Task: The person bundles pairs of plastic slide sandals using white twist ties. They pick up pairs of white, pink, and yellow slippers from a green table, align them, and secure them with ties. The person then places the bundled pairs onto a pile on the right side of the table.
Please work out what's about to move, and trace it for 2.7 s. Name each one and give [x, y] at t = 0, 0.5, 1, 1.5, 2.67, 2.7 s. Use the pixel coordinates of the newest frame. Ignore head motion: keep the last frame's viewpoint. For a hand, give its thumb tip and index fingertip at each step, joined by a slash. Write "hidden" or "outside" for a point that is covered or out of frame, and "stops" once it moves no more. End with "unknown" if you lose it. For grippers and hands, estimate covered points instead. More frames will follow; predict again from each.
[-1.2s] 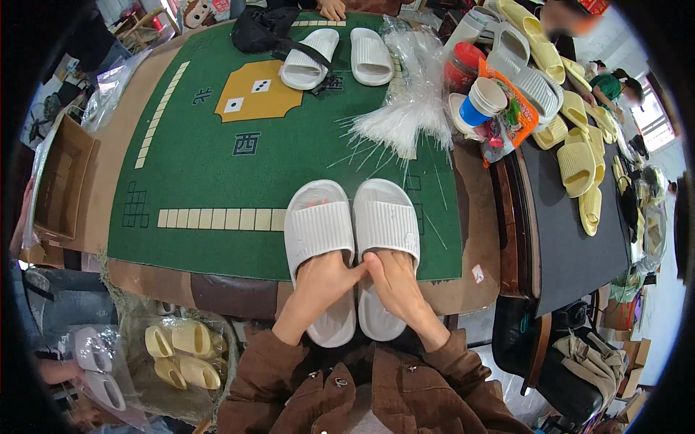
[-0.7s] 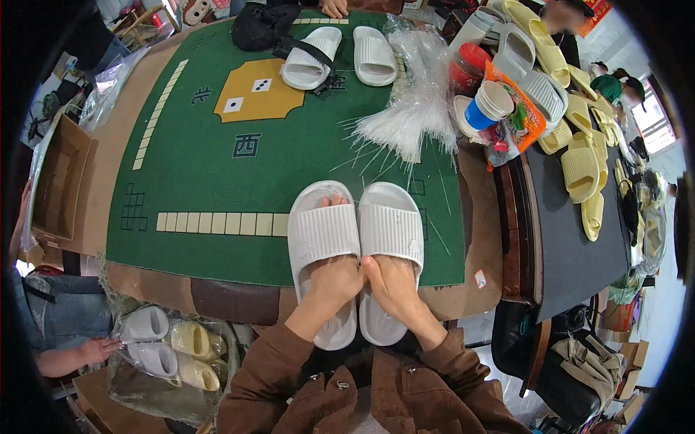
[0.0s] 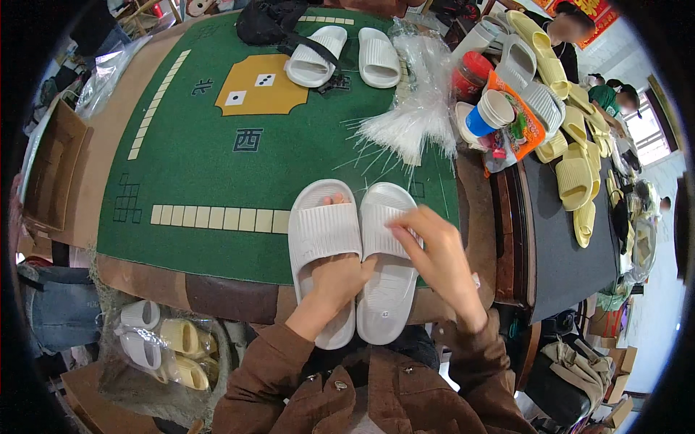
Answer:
white ribbed slide sandal: [326, 260] [322, 262] [320, 259] [327, 269] [349, 262] [351, 260]
left hand: [373, 258]/[349, 230] [367, 258]/[343, 229] [367, 272]/[345, 252] [341, 192]/[343, 185] [353, 290]/[365, 260] [356, 309]/[367, 280]
right hand: [397, 235]/[397, 226] [342, 193]/[350, 191] [351, 183]/[361, 185] [346, 174]/[359, 174] [590, 235]/[592, 244] [593, 239]/[595, 248]

